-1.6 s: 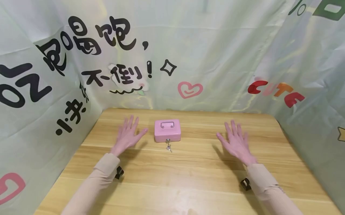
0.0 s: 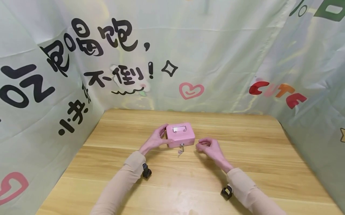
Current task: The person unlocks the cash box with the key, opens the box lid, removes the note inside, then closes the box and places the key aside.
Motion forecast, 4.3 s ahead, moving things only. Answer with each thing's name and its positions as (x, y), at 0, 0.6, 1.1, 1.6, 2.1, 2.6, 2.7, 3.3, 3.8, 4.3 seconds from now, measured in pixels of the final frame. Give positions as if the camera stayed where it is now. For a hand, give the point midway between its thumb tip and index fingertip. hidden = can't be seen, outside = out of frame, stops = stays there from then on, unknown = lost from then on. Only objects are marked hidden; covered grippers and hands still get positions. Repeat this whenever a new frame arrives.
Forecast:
silver keys on a ring: (181, 150) (186, 152) (185, 153) (184, 156) stops
left hand: (172, 133) (178, 135) (178, 135) (178, 135) (177, 136) (177, 138) (177, 138) (177, 137) (177, 132) (178, 129)
right hand: (201, 145) (191, 151) (193, 152) (197, 149) (200, 140) (201, 140) (201, 140) (201, 139) (202, 132) (202, 125)

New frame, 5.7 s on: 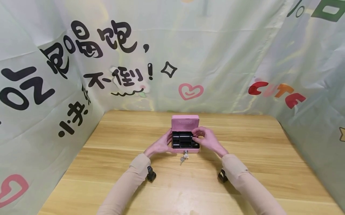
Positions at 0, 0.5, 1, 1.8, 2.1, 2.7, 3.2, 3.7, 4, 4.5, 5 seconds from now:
black coin tray: (185, 140) (185, 140) (185, 140) (186, 140) (186, 140) (192, 139) (204, 139) (215, 136) stops
right hand: (195, 137) (187, 139) (183, 143) (184, 142) (185, 141) (191, 141) (203, 141) (215, 138) stops

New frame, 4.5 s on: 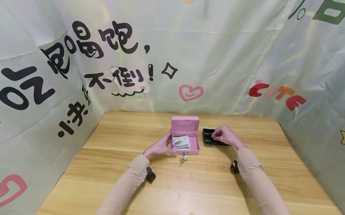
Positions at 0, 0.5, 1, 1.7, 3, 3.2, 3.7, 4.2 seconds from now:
right hand: (216, 139) (216, 139) (216, 138) (207, 137) (191, 140) stops

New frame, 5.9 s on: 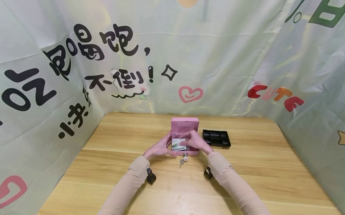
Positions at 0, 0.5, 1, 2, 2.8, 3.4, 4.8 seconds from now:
folded green banknotes: (179, 145) (181, 144) (185, 141) (201, 143) (213, 150) (214, 155) (214, 156)
right hand: (183, 142) (184, 140) (189, 137) (206, 138) (217, 145) (217, 151) (217, 152)

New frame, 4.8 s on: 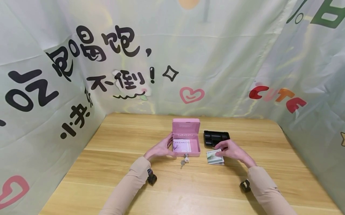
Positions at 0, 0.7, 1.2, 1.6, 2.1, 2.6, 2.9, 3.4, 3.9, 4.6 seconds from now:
right hand: (218, 153) (223, 151) (223, 145) (215, 144) (205, 142) (193, 139) (190, 142) (188, 143) stops

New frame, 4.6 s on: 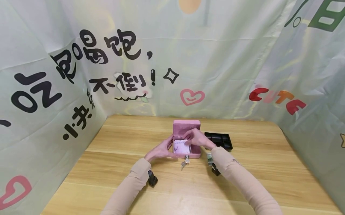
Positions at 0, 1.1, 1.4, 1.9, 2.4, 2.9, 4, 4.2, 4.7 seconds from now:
folded purple banknote: (182, 146) (186, 140) (189, 137) (195, 138) (201, 139) (209, 140) (229, 147) (230, 148) (233, 153)
right hand: (187, 143) (192, 136) (196, 133) (202, 133) (209, 134) (218, 136) (236, 143) (238, 145) (241, 148)

